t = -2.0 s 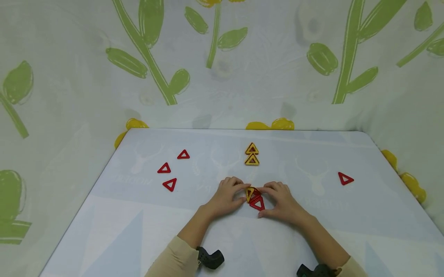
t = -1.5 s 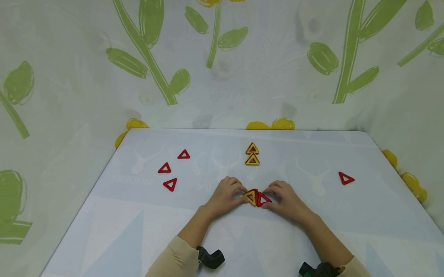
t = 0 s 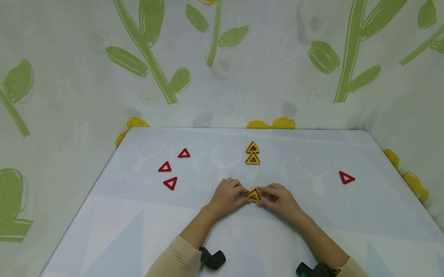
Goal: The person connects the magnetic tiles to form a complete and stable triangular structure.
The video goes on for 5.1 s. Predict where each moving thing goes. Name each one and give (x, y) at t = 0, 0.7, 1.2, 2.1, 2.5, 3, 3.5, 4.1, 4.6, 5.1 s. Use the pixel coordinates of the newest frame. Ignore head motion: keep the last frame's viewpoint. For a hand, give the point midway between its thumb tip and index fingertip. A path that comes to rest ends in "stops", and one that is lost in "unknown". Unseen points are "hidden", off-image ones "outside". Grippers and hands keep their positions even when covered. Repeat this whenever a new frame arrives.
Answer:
yellow and red magnetic tile pyramid: (254, 195) (253, 186) (252, 179) (253, 171) stops
left hand: (249, 198) (248, 191) (247, 183) (248, 174) (246, 174) (230, 172) (203, 171) (171, 176) (164, 182) (167, 187)
right hand: (257, 198) (257, 191) (256, 183) (256, 173) (258, 173) (274, 170) (294, 169) (325, 173) (345, 178) (347, 181)

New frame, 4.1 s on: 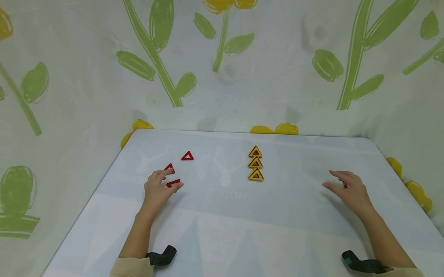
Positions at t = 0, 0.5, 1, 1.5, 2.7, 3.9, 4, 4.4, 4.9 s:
red triangular magnetic tile: (173, 185) (173, 185) (174, 185) (177, 187) (191, 190) (204, 194) (205, 194) (210, 196) (219, 197)
red triangular magnetic tile: (349, 184) (349, 184) (349, 185) (343, 188) (327, 195) (303, 201) (302, 201) (295, 203) (287, 203)
left hand: (175, 177) (167, 184) (171, 188) (174, 189) (186, 193) (200, 196) (201, 196) (207, 198) (215, 199)
right hand: (327, 179) (348, 184) (350, 187) (343, 191) (330, 197) (307, 204) (305, 204) (299, 205) (289, 205)

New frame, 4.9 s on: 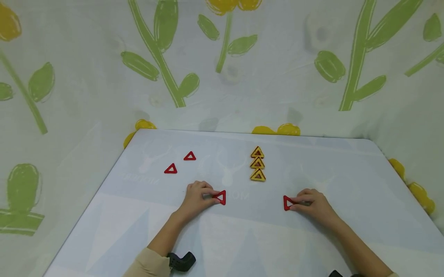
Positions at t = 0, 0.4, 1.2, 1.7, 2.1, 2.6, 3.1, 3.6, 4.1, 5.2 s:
red triangular magnetic tile: (221, 197) (228, 198) (242, 200) (249, 201) (253, 201) stops
red triangular magnetic tile: (289, 203) (282, 202) (273, 202) (268, 202) stops
red triangular magnetic tile: (190, 156) (190, 156) (190, 156) (190, 156) (190, 156) (190, 156) (190, 156) (190, 156) (191, 156) (212, 164)
left hand: (217, 199) (224, 200) (240, 202) (247, 202) (250, 202) (251, 201) (238, 189) (212, 167) (192, 155) (212, 164)
right hand: (291, 206) (284, 205) (275, 204) (270, 204) (265, 203) stops

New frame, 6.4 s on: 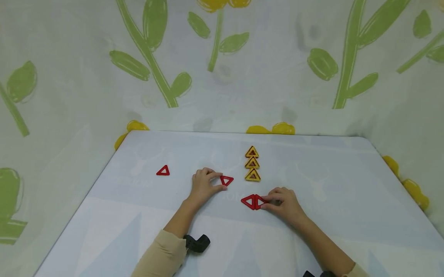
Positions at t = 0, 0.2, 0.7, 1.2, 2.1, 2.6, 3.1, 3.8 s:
red triangular magnetic tile: (226, 180) (228, 182) (230, 184) (240, 188) (244, 193) stops
left hand: (223, 182) (225, 182) (227, 185) (236, 189) (235, 190) (212, 182) (181, 173) (162, 172)

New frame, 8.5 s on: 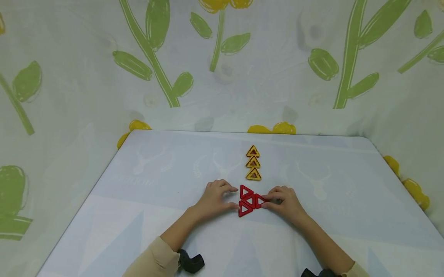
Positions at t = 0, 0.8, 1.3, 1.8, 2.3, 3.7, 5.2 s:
red triangular magnetic tile: (246, 192) (246, 193) (245, 194) (245, 193) (247, 194) (250, 196) (249, 201)
red triangular magnetic tile: (244, 209) (249, 210) (253, 211) (254, 210) (254, 211) (254, 212) (262, 201)
left hand: (237, 201) (241, 197) (240, 197) (241, 195) (243, 196) (247, 194) (245, 202)

